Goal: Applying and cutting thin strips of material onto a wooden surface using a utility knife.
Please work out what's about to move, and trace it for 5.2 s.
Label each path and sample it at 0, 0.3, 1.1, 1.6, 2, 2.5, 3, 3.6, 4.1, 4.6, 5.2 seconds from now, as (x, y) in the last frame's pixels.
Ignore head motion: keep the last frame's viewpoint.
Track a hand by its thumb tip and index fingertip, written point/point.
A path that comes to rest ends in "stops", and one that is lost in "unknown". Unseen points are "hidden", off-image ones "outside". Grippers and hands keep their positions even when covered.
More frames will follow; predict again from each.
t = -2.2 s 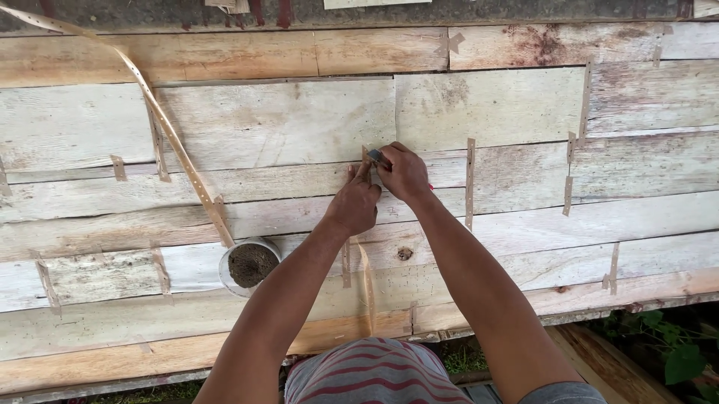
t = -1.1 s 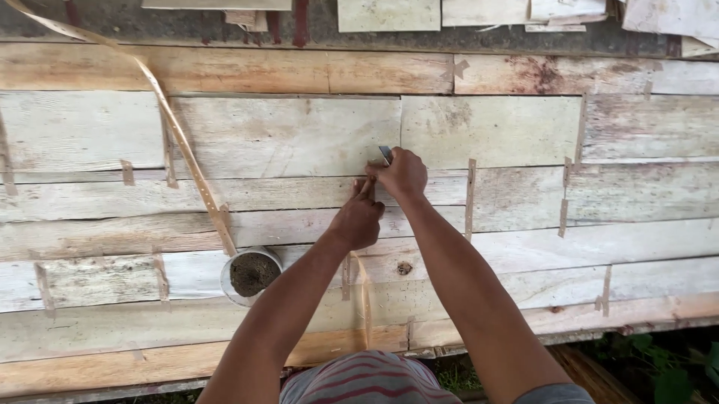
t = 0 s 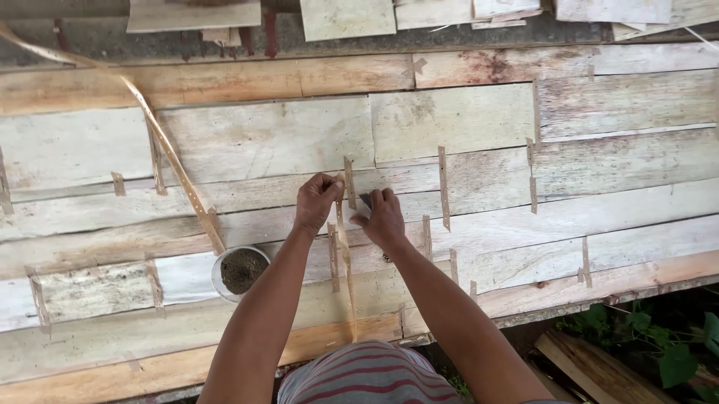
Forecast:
red utility knife: (367, 202) (376, 270) (366, 328) (362, 339) (344, 345) (356, 320) (378, 238) (381, 233) stops
long perforated brown paper tape: (343, 241) (359, 228) (322, 273) (320, 271) (293, 278) (307, 249) (372, 171) (354, 179) (353, 179) (360, 178) (359, 174)
left hand: (341, 185)/(340, 187) (351, 189)/(349, 192) (292, 240)/(291, 241) (287, 234)/(285, 233) (254, 240)/(254, 242) (261, 209)/(243, 200) (349, 112)/(346, 102) (361, 126)/(360, 101) stops
right hand: (350, 220)/(369, 204) (364, 228)/(364, 224) (337, 299)/(341, 295) (338, 304)/(342, 304) (314, 312)/(318, 309) (333, 283)/(336, 284) (373, 205)/(374, 207) (363, 194)/(364, 196) (362, 197)/(364, 198) (365, 198)/(368, 203) (366, 195)/(368, 195)

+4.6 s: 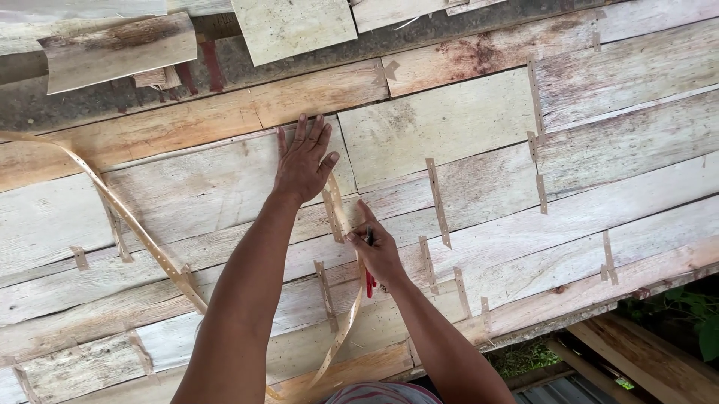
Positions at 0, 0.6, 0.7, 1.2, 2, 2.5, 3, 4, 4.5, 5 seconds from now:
red utility knife: (370, 278) (376, 275) (378, 277) (379, 277) (379, 291) (375, 292) (374, 298) (372, 310) stops
long perforated brown paper tape: (340, 213) (340, 208) (339, 207) (345, 205) (370, 215) (370, 215) (369, 218) (368, 226) stops
left hand: (339, 155)/(332, 125) (335, 153)/(330, 128) (335, 153)/(330, 128) (336, 150)/(330, 127) (360, 156)/(331, 118) (358, 156)/(334, 118) (349, 150)/(334, 119) (364, 176)/(333, 120) (358, 171)/(334, 119) (363, 189)/(347, 142)
right hand: (349, 236)/(353, 241) (349, 232)/(352, 231) (345, 232)/(348, 226) (357, 235)/(361, 239) (379, 242)/(380, 247) (379, 243)/(380, 248) (380, 249)/(380, 255) (375, 257)/(375, 262) stops

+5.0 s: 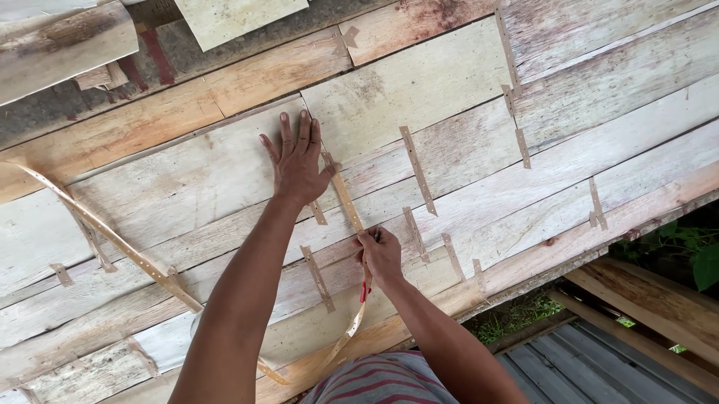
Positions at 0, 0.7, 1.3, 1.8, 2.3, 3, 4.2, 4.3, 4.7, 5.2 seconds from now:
red utility knife: (364, 288) (365, 289) (365, 288) (365, 288) (366, 288) (367, 288) (370, 292) (373, 292) (391, 285) (359, 188)
long perforated brown paper tape: (349, 209) (351, 212) (350, 211) (351, 213) (351, 211) (351, 213) (356, 225) (358, 226) (372, 234) (368, 238)
left hand: (340, 167)/(317, 120) (342, 180)/(318, 119) (323, 178)/(317, 130) (323, 178)/(320, 134) (336, 162)/(320, 131) (338, 167)/(319, 129) (343, 202)/(348, 196) (344, 202)/(347, 197) stops
right hand: (360, 232)/(359, 239) (360, 234)/(360, 240) (360, 233)/(360, 240) (360, 232)/(360, 240) (360, 233)/(360, 240) (360, 233)/(361, 241) (359, 236)/(356, 236) (360, 237)/(359, 234) (382, 232)/(380, 236) (361, 194)/(366, 195)

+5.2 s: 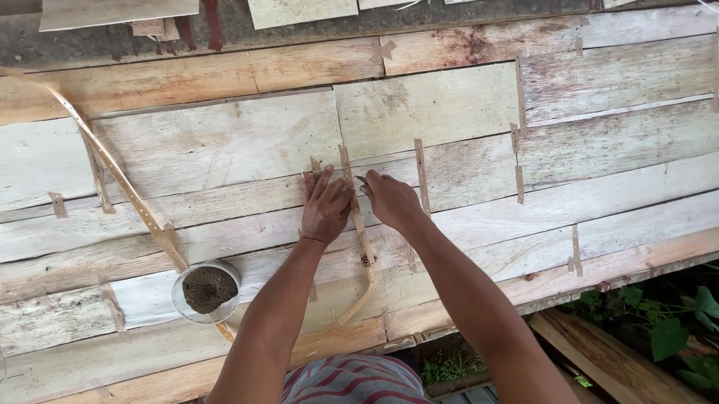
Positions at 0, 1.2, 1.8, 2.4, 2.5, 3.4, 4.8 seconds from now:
red utility knife: (365, 182) (368, 164) (374, 224) (354, 282) (355, 282) (309, 304) (309, 304)
long perforated brown paper tape: (362, 233) (363, 245) (363, 251) (330, 282) (329, 279) (246, 340) (338, 288)
round plastic cup with dark sponge: (207, 291) (207, 291) (207, 291) (207, 291) (207, 291) (239, 287) (230, 275)
left hand: (351, 197)/(354, 192) (347, 199)/(346, 195) (338, 208)/(336, 208) (300, 268)/(295, 262) (279, 278)/(275, 272) (223, 307)/(213, 294) (339, 195)/(347, 170)
right hand: (365, 188)/(370, 191) (357, 175)/(371, 171) (349, 197)/(353, 202) (321, 280)/(327, 274) (321, 283)/(325, 278) (244, 315)/(243, 282) (355, 194)/(362, 167)

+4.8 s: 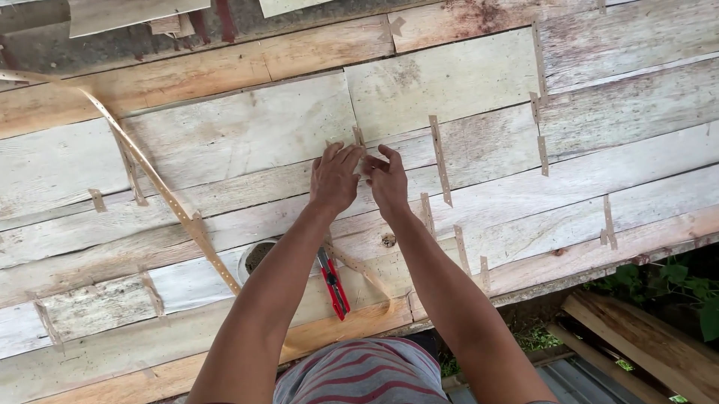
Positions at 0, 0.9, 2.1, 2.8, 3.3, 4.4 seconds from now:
left hand: (357, 178)/(363, 152) (356, 173)/(362, 150) (367, 166)/(363, 159) (362, 160)/(362, 157) (360, 165)/(367, 164) (362, 157)/(359, 150)
right hand: (373, 175)/(378, 148) (384, 155)/(390, 135) (393, 145)/(395, 130) (398, 157)/(400, 143) stops

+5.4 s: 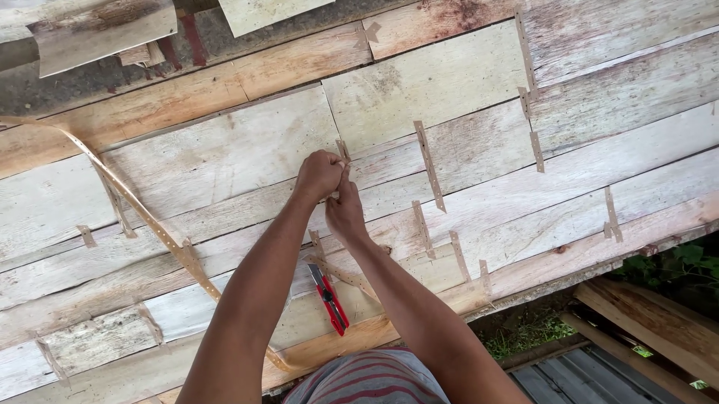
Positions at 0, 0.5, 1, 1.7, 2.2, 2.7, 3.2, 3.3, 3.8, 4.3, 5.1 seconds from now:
left hand: (345, 165)/(350, 167) (344, 169)/(350, 166) (345, 182)/(348, 182) (338, 173)/(346, 148) (334, 172)/(344, 149) (332, 167)/(344, 146) (335, 166)/(346, 144) (335, 166)/(346, 145) (338, 164)/(340, 153) (337, 165)/(346, 144) (335, 206)/(336, 184)
right hand: (330, 199)/(346, 165) (349, 192)/(358, 168) (365, 183)/(360, 163) (352, 170)/(368, 157) (357, 170)/(373, 163) (354, 167)/(371, 164) (354, 155)/(373, 164) (353, 156)/(371, 163) (350, 160)/(369, 163) (348, 162)/(363, 166) (358, 188)/(354, 165)

